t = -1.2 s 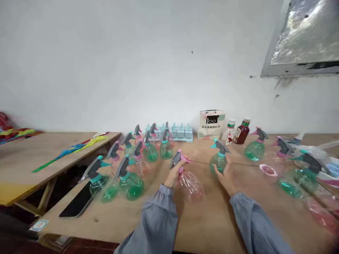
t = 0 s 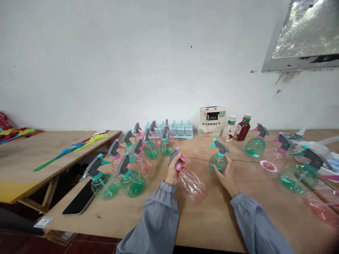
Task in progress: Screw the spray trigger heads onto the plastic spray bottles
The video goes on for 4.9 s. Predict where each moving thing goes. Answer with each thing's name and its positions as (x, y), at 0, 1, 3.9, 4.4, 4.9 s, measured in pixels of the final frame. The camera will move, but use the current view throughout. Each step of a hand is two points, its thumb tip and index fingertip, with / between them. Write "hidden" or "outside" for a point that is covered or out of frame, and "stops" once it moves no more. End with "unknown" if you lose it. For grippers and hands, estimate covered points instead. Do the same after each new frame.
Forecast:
pink spray bottle with pink trigger: (189, 181) (161, 162) (164, 157) stops
green spray bottle with teal trigger: (218, 159) (218, 159) (189, 178) (192, 181) (191, 182)
pink spray bottle with pink trigger: (323, 206) (323, 206) hidden (217, 158) (217, 159)
left hand: (180, 152)/(182, 157) (168, 150)/(162, 147) (194, 163)/(196, 157) (188, 159)/(190, 153) (188, 158)/(190, 154)

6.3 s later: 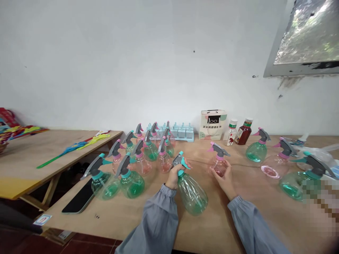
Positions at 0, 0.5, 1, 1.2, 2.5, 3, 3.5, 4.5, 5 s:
green spray bottle with teal trigger: (191, 189) (191, 189) (189, 190) (181, 184) (156, 177) stops
pink spray bottle with pink trigger: (219, 163) (218, 162) (217, 163) (217, 164) (191, 176) (188, 179) (189, 180) (194, 182) (193, 181)
green spray bottle with teal trigger: (301, 181) (301, 181) (301, 181) (301, 181) (301, 181) (260, 176) (233, 173) (222, 167) (223, 167)
left hand: (185, 165)/(187, 164) (187, 165)/(188, 163) (189, 166)/(192, 164) (186, 163)/(186, 158) (198, 168)/(194, 156) (196, 166)/(192, 157) (191, 168)/(192, 158) (188, 163)/(188, 162) (186, 162)/(186, 162)
right hand: (212, 169)/(224, 160) (212, 169)/(223, 159) (210, 170)/(220, 160) (210, 170)/(221, 160) (242, 172)/(250, 162) unknown

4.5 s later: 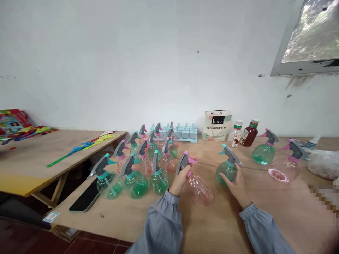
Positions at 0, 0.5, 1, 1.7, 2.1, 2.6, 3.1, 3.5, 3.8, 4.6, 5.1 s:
pink spray bottle with pink trigger: (198, 185) (199, 185) (197, 176) (195, 167) (193, 163) (186, 137) stops
green spray bottle with teal trigger: (227, 169) (227, 169) (227, 170) (227, 170) (227, 170) (227, 171) (222, 170) (205, 174) (204, 177) stops
right hand: (221, 172)/(232, 162) (222, 173)/(232, 163) (222, 173)/(232, 163) (222, 173)/(232, 163) (222, 173)/(232, 163) (222, 174)/(232, 164) (218, 175)/(229, 164) (218, 177)/(218, 168) (232, 170)/(231, 169) (233, 171)/(232, 168) (264, 164)/(300, 169)

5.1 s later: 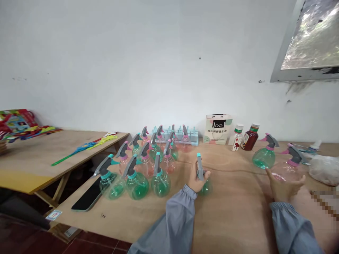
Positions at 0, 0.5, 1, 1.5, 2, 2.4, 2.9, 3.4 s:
green spray bottle with teal trigger: (203, 179) (196, 176) (200, 182) (200, 190) (200, 187) (195, 183) (191, 166) (187, 149)
pink spray bottle with pink trigger: (287, 169) (246, 173) (228, 170) stops
left hand: (210, 172)/(202, 159) (200, 167)/(197, 157) (199, 161)/(198, 162) (208, 168)/(206, 169) (198, 161)/(200, 169) (198, 160)/(198, 165) (193, 163)/(189, 155) (193, 150)/(181, 145)
right hand: (265, 168)/(301, 174) (236, 175)/(252, 170) (220, 178)/(232, 168) (221, 178)/(232, 168) (220, 178)/(232, 167) (220, 178)/(232, 168) (220, 178)/(232, 167) (225, 177)/(231, 168)

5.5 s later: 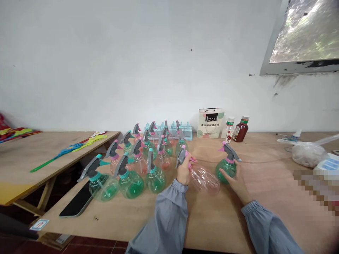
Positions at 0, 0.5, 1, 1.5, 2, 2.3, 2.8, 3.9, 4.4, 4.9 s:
pink spray bottle with pink trigger: (201, 175) (195, 177) (184, 163) (184, 160) stops
green spray bottle with pink trigger: (227, 167) (226, 167) (227, 167) (228, 169) (223, 170) (224, 178) (221, 186) (222, 171) (231, 167) (251, 160)
left hand: (190, 152)/(190, 157) (189, 152)/(190, 156) (192, 152)/(187, 148) (186, 163)/(180, 156) (189, 163)/(182, 157) stops
right hand: (221, 169)/(231, 158) (221, 169)/(231, 159) (221, 170)/(231, 159) (224, 161)/(228, 151) (219, 160)/(218, 153) (226, 159)/(218, 154) (221, 163)/(213, 159) (230, 155)/(227, 155) (234, 153)/(233, 153) (245, 150)/(261, 149)

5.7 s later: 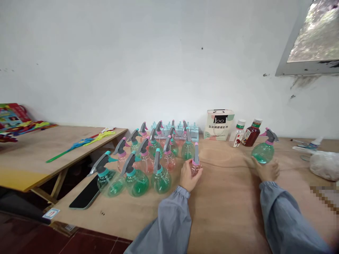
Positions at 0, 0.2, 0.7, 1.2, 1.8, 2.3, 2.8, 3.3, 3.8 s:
green spray bottle with teal trigger: (188, 148) (188, 148) (188, 148) (191, 153) (193, 160) (192, 160) (194, 161) stops
pink spray bottle with pink trigger: (195, 164) (201, 166) (215, 179) (223, 183) (218, 183) (218, 184) (219, 186) (251, 174) (289, 180)
left hand: (200, 169)/(193, 160) (203, 172)/(198, 161) (198, 158)/(191, 148) (195, 160)/(186, 150) (196, 168)/(187, 156) stops
right hand: (251, 155)/(273, 158) (239, 161)/(247, 154) (211, 172)/(212, 157) (225, 163)/(219, 161) (222, 165)/(218, 164) (224, 166)/(219, 164) (223, 168)/(217, 165) (254, 161)/(255, 159) (273, 173)/(306, 173)

